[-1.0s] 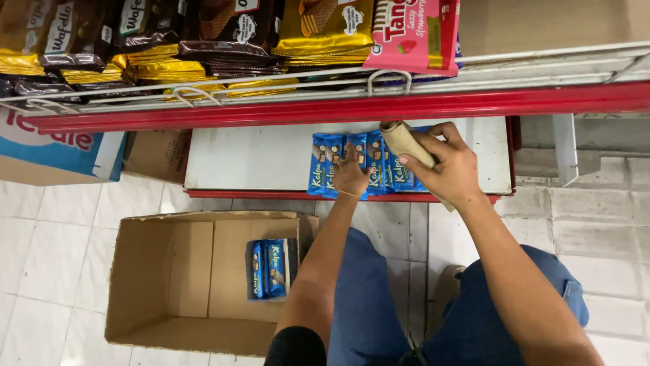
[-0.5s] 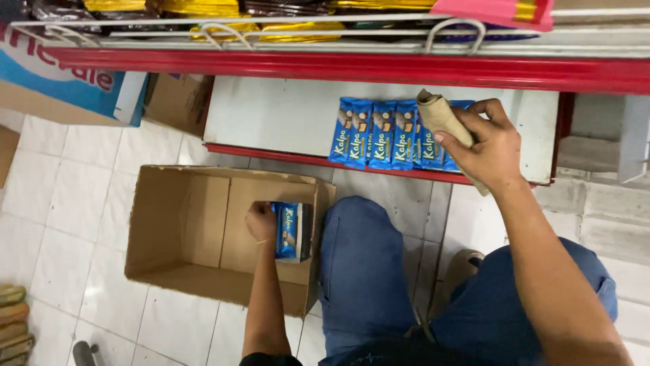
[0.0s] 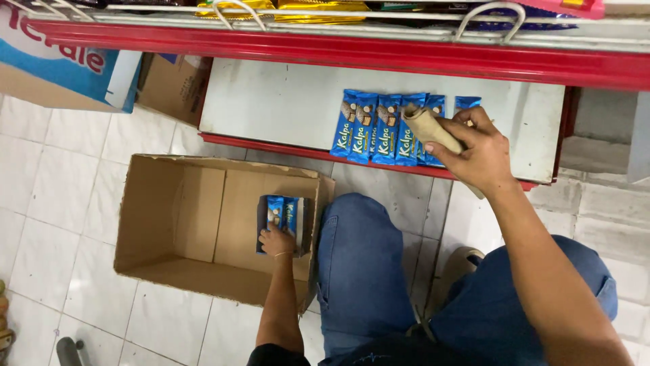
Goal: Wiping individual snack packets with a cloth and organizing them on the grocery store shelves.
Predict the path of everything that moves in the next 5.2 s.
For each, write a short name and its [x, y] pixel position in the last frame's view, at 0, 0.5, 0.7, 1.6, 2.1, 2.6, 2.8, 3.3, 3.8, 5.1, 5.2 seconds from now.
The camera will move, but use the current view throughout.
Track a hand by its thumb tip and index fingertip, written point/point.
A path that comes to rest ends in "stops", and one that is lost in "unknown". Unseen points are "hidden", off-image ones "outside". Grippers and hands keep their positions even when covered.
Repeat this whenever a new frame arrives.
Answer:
beige cloth: [435, 133] [446, 130] [471, 133] [374, 210] [368, 210] [421, 140] [422, 156] [365, 232] [376, 175] [449, 124] [444, 126]
blue Kalpa wafer packet: [274, 215] [275, 216] [265, 223] [375, 173] [383, 199] [385, 212] [378, 205] [374, 194] [368, 217] [395, 129] [395, 129]
left hand: [286, 228]/[274, 226] [284, 229]/[274, 230] [280, 229]/[269, 232] [367, 205]/[368, 180] [349, 183]/[379, 193] [366, 205]/[372, 179] [363, 197]/[363, 169] [348, 185]/[376, 195] [349, 191]/[378, 206] [271, 226]/[274, 227] [284, 229]/[280, 229]
right hand: [430, 143]/[437, 121] [438, 138]/[448, 116] [462, 126]/[470, 112] [383, 224]/[378, 201] [378, 225]/[369, 206] [416, 153]/[424, 134] [412, 167]/[420, 150] [378, 245]/[364, 226] [381, 189]/[381, 170] [442, 130]/[454, 111] [437, 131]/[447, 113]

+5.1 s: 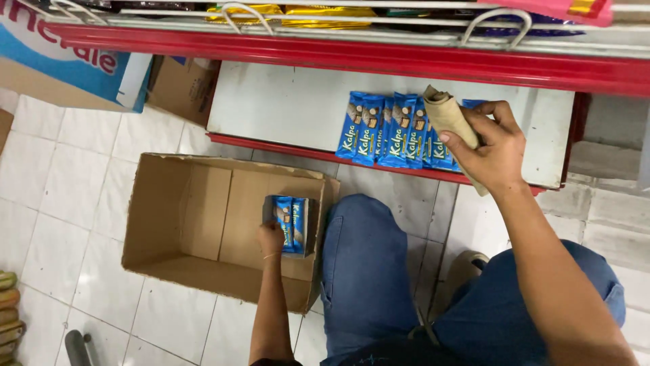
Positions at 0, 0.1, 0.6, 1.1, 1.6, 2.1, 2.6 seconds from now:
beige cloth: [452, 125] [447, 127] [439, 134] [447, 137] [355, 220] [391, 168] [403, 180]
blue Kalpa wafer packet: [284, 224] [282, 218] [280, 218] [268, 227] [372, 184] [383, 225] [372, 228]
left hand: [275, 223]/[277, 225] [287, 227]/[283, 227] [297, 230]/[286, 227] [270, 223]/[279, 218] [334, 179]/[359, 175] [367, 197]/[380, 205] [363, 196]/[377, 179]
right hand: [446, 131]/[457, 112] [440, 132]/[451, 113] [431, 140]/[441, 120] [436, 137]/[446, 125] [368, 234]/[361, 215] [391, 180]/[393, 159] [398, 188]/[398, 173]

